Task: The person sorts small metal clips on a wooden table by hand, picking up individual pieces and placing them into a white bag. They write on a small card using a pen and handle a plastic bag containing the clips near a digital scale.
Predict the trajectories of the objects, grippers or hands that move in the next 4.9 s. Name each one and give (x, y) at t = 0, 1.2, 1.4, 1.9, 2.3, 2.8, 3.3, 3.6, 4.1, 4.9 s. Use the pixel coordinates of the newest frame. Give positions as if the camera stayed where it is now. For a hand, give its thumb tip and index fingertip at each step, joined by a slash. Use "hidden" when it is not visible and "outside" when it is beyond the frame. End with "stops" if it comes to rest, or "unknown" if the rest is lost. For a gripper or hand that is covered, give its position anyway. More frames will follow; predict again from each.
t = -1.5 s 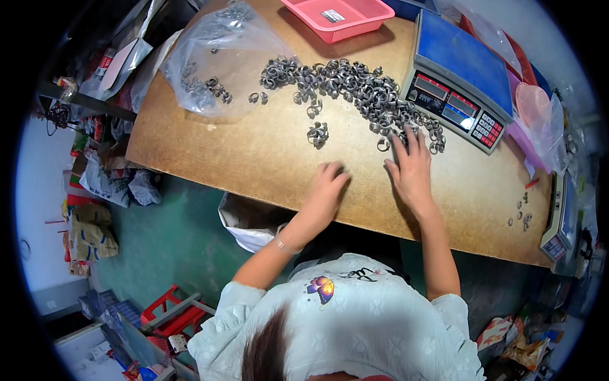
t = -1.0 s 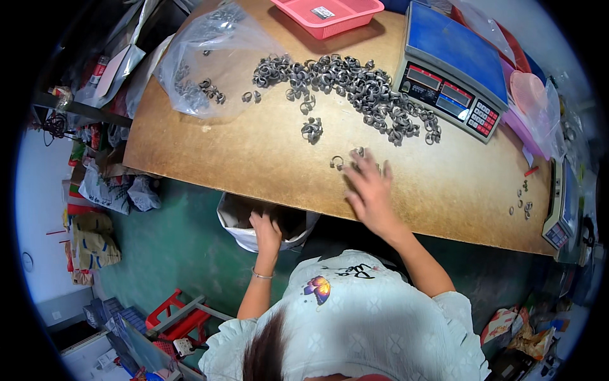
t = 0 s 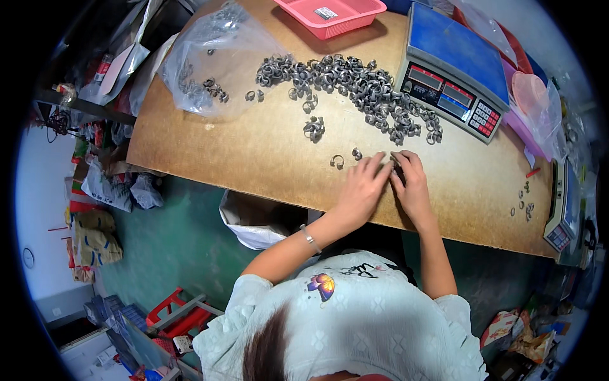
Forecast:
red pen: (533, 172) (533, 172) (533, 172) (533, 172) (533, 172) (533, 172) (533, 172) (533, 172) (533, 172) (540, 208)
small white card: (530, 156) (530, 156) (530, 156) (530, 156) (530, 156) (530, 156) (530, 156) (530, 156) (530, 156) (512, 165)
small cluster of metal clips: (314, 129) (314, 129) (314, 129) (314, 129) (316, 125) (272, 122) stops
bunch of metal clips: (394, 165) (368, 165) (374, 181) hidden hidden hidden hidden hidden hidden hidden
left hand: (384, 188)/(390, 161) (339, 212)/(338, 193) (364, 196)/(369, 168) (278, 220)/(273, 205) (323, 143)/(324, 125) (340, 171)/(341, 146) (275, 217)/(273, 211) (224, 222)/(216, 215) (427, 179)/(448, 165) (499, 188)/(503, 169)
right hand: (393, 175)/(397, 154) (366, 173)/(369, 160) (369, 187)/(370, 173) (368, 177)/(368, 168) (328, 110)/(319, 97) (353, 163)/(349, 151) (380, 192)/(377, 190) (452, 196)/(451, 192) (528, 172)/(526, 169) (545, 203)/(543, 197)

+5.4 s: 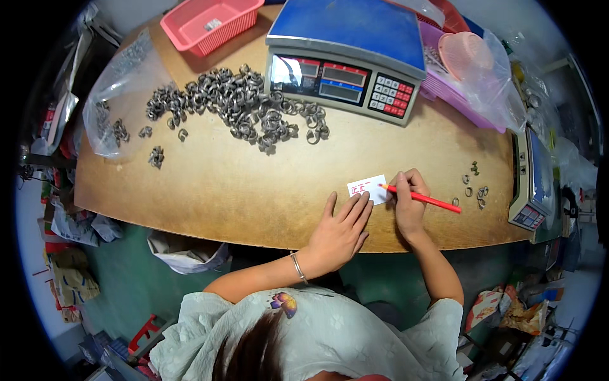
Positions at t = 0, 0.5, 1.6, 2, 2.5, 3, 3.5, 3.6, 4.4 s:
red pen: (422, 198) (411, 207) (412, 203) (399, 229) (464, 160) (474, 147) stops
small white card: (367, 190) (365, 187) (365, 187) (371, 181) (466, 125) stops
clear plastic bag of clips: (122, 100) (122, 100) (122, 100) (122, 100) (122, 100) (122, 100) (118, 103) (121, 101) (144, 95)
left hand: (366, 235)/(369, 204) (364, 242)/(372, 209) (360, 247)/(370, 213) (363, 235)/(372, 202) (325, 226)/(329, 198) (332, 220)/(331, 190) (139, 116)/(136, 103) (136, 106)/(134, 96) (126, 69)/(114, 72)
right hand: (396, 175)/(393, 185) (385, 185)/(389, 195) (387, 187)/(393, 199) (382, 208)/(383, 191) (459, 144)/(461, 138) (481, 145)/(484, 148) (275, 125)/(260, 118) (220, 123)/(200, 120) (132, 56)/(143, 40)

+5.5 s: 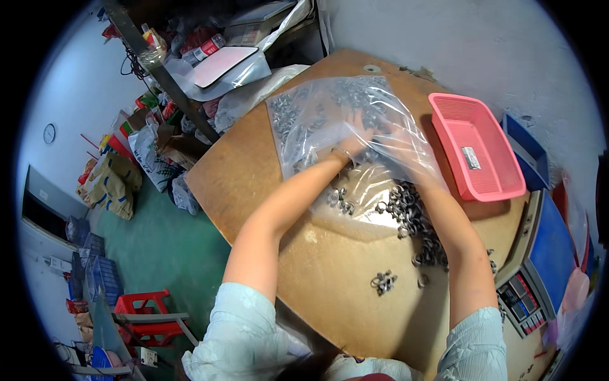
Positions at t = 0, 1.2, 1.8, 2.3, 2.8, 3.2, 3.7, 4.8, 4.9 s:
white woven bag: (297, 338) (297, 338) (317, 322) (315, 324) (316, 327) (302, 336) stops
clear plastic bag of clips: (347, 143) (358, 182) stops
left hand: (379, 130)/(363, 108) (394, 296)/(406, 273) (291, 292)/(279, 271) (282, 286)/(281, 287) (276, 287)/(272, 283) (344, 338)/(343, 322) (404, 328)/(420, 306) (396, 342)/(401, 331) (395, 343)/(401, 331)
right hand: (380, 133)/(386, 114) (436, 286)/(449, 261) (413, 322)/(417, 305) (340, 360)/(341, 356) (338, 365)/(340, 365) (371, 376)/(371, 369) (424, 319)/(436, 299) (441, 346)/(452, 337) (439, 346)/(450, 337)

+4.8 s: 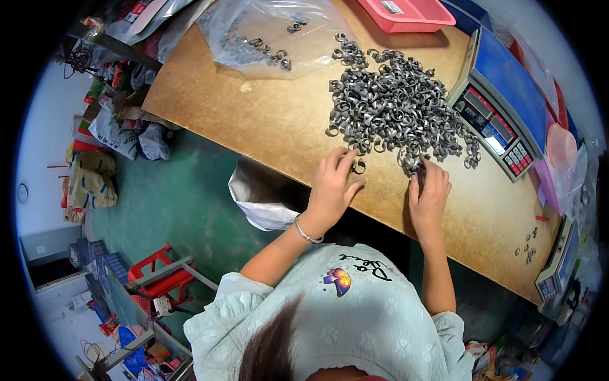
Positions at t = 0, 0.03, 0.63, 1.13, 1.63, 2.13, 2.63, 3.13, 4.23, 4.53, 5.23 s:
bunch of metal clips: hidden hidden hidden (355, 149) (352, 163) (349, 166) (333, 165) (336, 167) (284, 195) hidden hidden
bunch of metal clips: hidden hidden hidden hidden hidden hidden hidden hidden (408, 163) (395, 180) (380, 180)
left hand: (359, 174)/(357, 156) (359, 176)/(358, 158) (366, 183)/(369, 157) (325, 200)/(328, 181) (352, 186)/(350, 163) (348, 180)/(346, 157) (334, 173)/(330, 156) (334, 178)/(328, 149) (291, 201)/(289, 193) (353, 166)/(353, 144) (361, 176)/(368, 155)
right hand: (414, 177)/(422, 163) (411, 176)/(418, 161) (381, 166)/(381, 151) (383, 179)/(382, 168) (366, 191)/(361, 176) (371, 171)/(371, 162) (357, 147)/(352, 138) (350, 173)/(349, 157) (406, 181)/(411, 164) (397, 187)/(404, 175) (388, 192)/(391, 179)

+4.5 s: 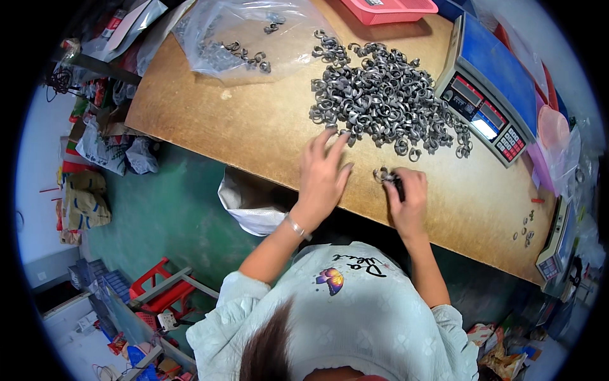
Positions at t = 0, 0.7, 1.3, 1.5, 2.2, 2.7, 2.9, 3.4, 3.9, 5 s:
bunch of metal clips: (386, 176) (372, 177) (371, 176) (371, 178) (364, 186) (303, 206) (278, 207) hidden hidden hidden
left hand: (343, 166)/(341, 143) (352, 176)/(357, 153) (358, 179)/(358, 171) (357, 181)/(359, 171) (367, 197)/(369, 172) (303, 199)/(307, 191) (275, 207)/(274, 194) (309, 136)/(307, 117) (279, 203)/(273, 194) (349, 148)/(354, 142)
right hand: (390, 183)/(395, 171) (381, 189)/(383, 176) (389, 176)/(388, 165) (389, 177)/(388, 163) (376, 190)/(376, 176) (370, 185)/(368, 175) (355, 168)/(356, 153) (347, 162)/(346, 148) (371, 170)/(372, 155) (401, 168)/(392, 161)

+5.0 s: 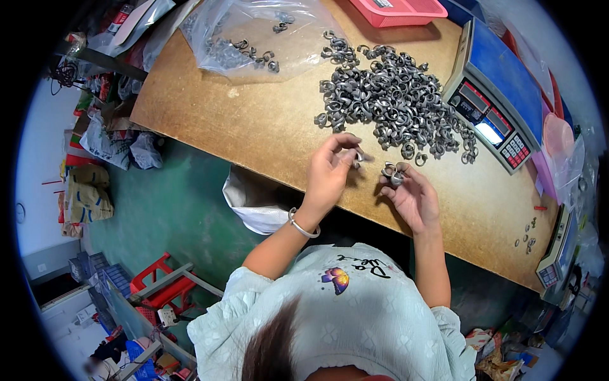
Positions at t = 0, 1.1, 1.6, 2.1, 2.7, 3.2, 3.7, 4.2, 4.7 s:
bunch of metal clips: (393, 173) (336, 190) hidden hidden hidden hidden hidden hidden hidden
bunch of metal clips: hidden hidden hidden (321, 121) (321, 121) (317, 156) (297, 186) hidden hidden
left hand: (355, 151)/(360, 145) (350, 195)/(355, 183) (287, 203)/(280, 192) (311, 188)/(325, 186) (313, 158)/(311, 141) (322, 162)/(321, 145) (295, 191)/(294, 180) (283, 211)/(285, 208) (389, 193)/(402, 181)
right hand: (406, 173)/(397, 165) (370, 197)/(365, 169) (335, 157)/(339, 137) (331, 196)/(329, 179) (362, 140)/(360, 126) (356, 154)/(358, 136) (362, 174)/(366, 157) (402, 163)/(413, 146) (410, 192)/(414, 184)

